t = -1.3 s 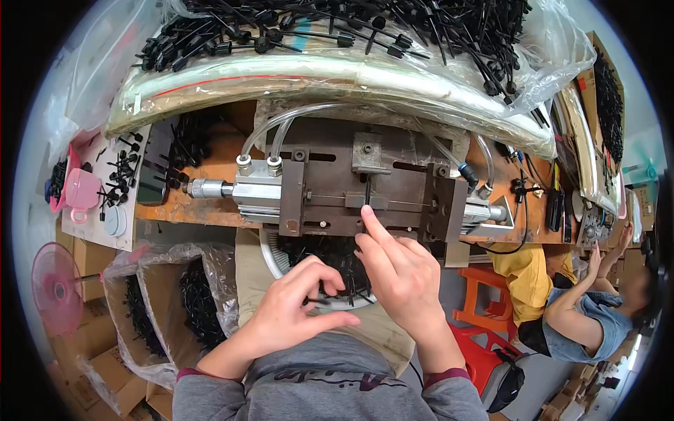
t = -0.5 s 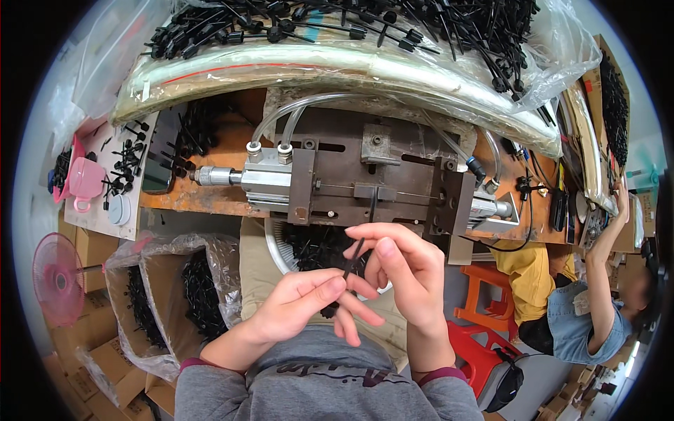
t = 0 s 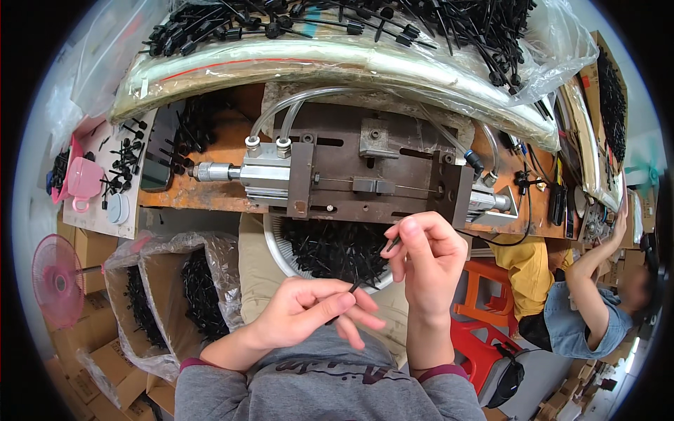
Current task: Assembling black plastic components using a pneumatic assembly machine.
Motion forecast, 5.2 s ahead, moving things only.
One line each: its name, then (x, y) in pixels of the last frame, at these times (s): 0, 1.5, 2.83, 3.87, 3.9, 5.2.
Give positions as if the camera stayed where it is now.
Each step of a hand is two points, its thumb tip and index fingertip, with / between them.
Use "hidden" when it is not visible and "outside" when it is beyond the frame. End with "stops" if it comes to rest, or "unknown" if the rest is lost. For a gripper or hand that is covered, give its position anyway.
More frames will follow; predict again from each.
black plastic stem with knob: (348, 295) (358, 268) (195, 244) hidden hidden hidden
left hand: (348, 295)/(370, 305) (343, 270)/(366, 299) (217, 273)/(192, 261) (142, 133)/(141, 112) (136, 155)/(138, 133) (190, 191)/(162, 173)
right hand: (400, 222)/(388, 231) (401, 240)/(367, 237) (181, 52)/(182, 44) (422, 374)/(364, 347) (443, 399)/(371, 381) (329, 340)/(349, 324)

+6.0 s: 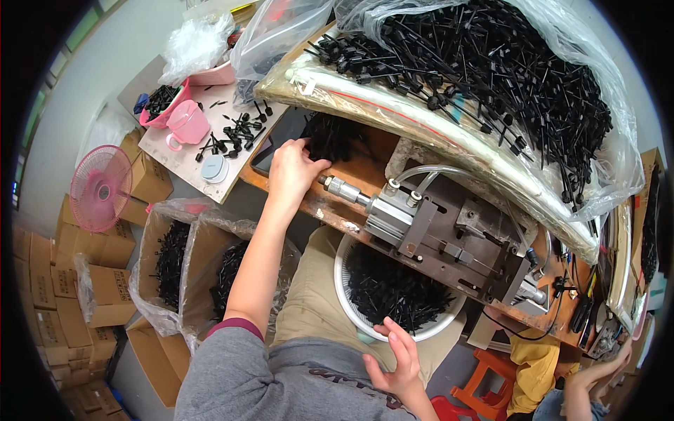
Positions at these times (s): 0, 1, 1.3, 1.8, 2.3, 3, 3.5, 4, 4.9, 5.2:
black plastic stem with knob: hidden hidden hidden (522, 149) (525, 152) (592, 223) (591, 230) (586, 270) (430, 322) (436, 332)
left hand: (325, 164)/(305, 145) (297, 149)/(293, 133) (289, 145)/(283, 131) (326, 237)/(325, 215) (369, 305)/(383, 302) (385, 337)/(402, 336) (391, 345)/(412, 345) (392, 335)/(417, 335) (406, 345)/(428, 331) (409, 352)/(427, 338)
right hand: (365, 353)/(391, 332) (368, 347)/(387, 328) (369, 347)/(386, 329) (422, 325)/(430, 313) (528, 160)/(532, 157) (589, 226)/(594, 226) (588, 233)/(592, 231) (589, 264)/(596, 263) (475, 319)/(477, 309) (477, 318)/(468, 313)

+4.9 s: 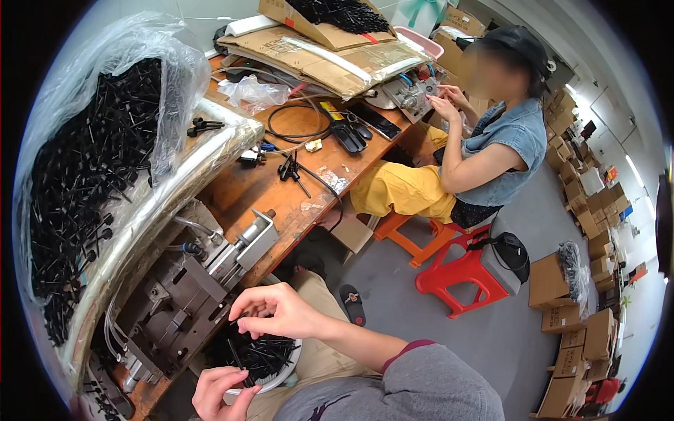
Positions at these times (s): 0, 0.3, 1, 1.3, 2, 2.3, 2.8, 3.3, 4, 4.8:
black plastic stem with knob: (239, 362) (242, 367) (249, 368) stops
left hand: (257, 389)/(239, 374) (262, 390)/(244, 378) (269, 394)/(254, 382) (271, 391)/(257, 380) (270, 392)/(255, 382) (270, 392)/(255, 382) (269, 393)/(254, 383) (269, 393)/(255, 382) (257, 386)/(254, 377) (267, 390)/(254, 381)
right hand: (241, 325)/(234, 318) (236, 326)/(234, 330) (236, 328)/(237, 339) (241, 324)/(239, 334) (238, 324)/(232, 330) (238, 328)/(233, 330) (238, 331)/(233, 333) (237, 337)/(235, 339) (438, 256)/(442, 210) (255, 327)/(250, 328)

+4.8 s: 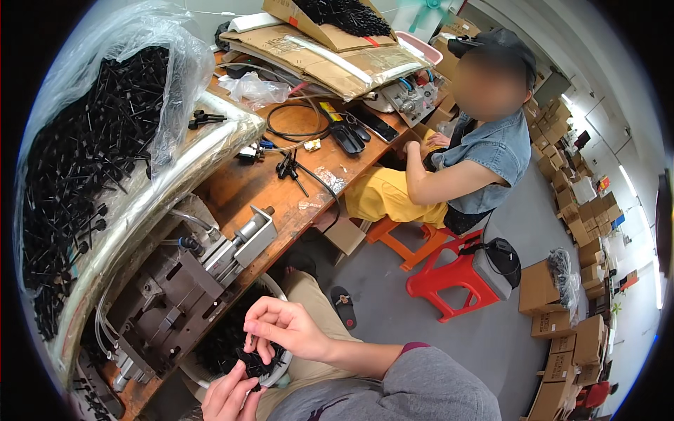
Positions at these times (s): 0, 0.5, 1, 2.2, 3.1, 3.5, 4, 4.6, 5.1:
right hand: (252, 326)/(247, 326) (244, 338)/(246, 334) (245, 346)/(243, 335) (248, 333)/(241, 340) (244, 323)/(239, 333) (244, 325)/(240, 338) (244, 331)/(241, 343) (248, 323)/(235, 338) (243, 328)/(236, 339)

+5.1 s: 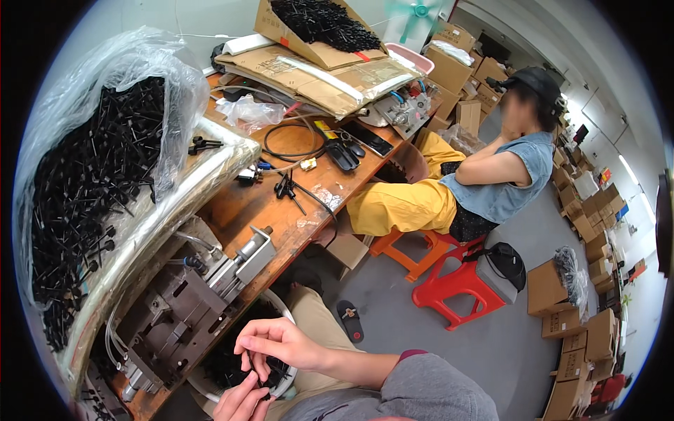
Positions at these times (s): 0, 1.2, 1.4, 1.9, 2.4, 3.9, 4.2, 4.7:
black plastic stem with knob: (258, 379) (261, 378) (260, 379) (262, 378) (250, 370) (250, 363) (251, 357) (268, 355)
left hand: (267, 398)/(261, 389) (270, 398)/(265, 390) (273, 400)/(264, 391) (267, 398)/(265, 388) (270, 401)/(260, 393) (259, 393)/(262, 386) (269, 392)/(262, 384) (283, 394)/(274, 383)
right hand: (245, 341)/(239, 351) (250, 344)/(245, 354) (249, 345)/(246, 355) (250, 343)/(245, 353) (310, 271)/(303, 258) (429, 195)/(460, 165) (523, 217)/(588, 191) (263, 337)/(248, 322)

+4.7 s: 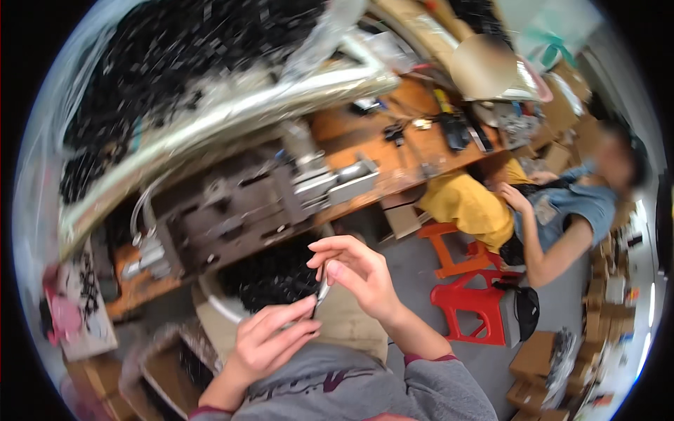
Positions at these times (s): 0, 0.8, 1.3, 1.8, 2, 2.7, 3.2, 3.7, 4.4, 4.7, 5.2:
black plastic stem with knob: (320, 288) (297, 287) (289, 282) (230, 228) (228, 220) (229, 220) (264, 272) hidden hidden hidden hidden
black plastic stem with knob: hidden hidden hidden hidden hidden hidden hidden hidden (261, 59) (250, 38) (300, 8)
left hand: (311, 334)/(311, 321) (296, 329)/(293, 315) (291, 327)/(287, 313) (251, 276)/(241, 263) (250, 268)/(242, 252) (250, 270)/(243, 255) (275, 308)/(264, 288) (111, 295)/(105, 291) (114, 254)/(96, 256) (103, 256)/(82, 261) (126, 313)/(97, 309)
right hand: (326, 268)/(315, 246) (304, 260)/(293, 264) (295, 272)/(288, 274) (285, 287)/(276, 279) (286, 291)/(278, 286) (277, 299)/(270, 294) (254, 58)/(266, 42) (265, 68)/(274, 54) (262, 63)/(244, 46) (256, 49)/(240, 27) (289, 10)/(286, 5)

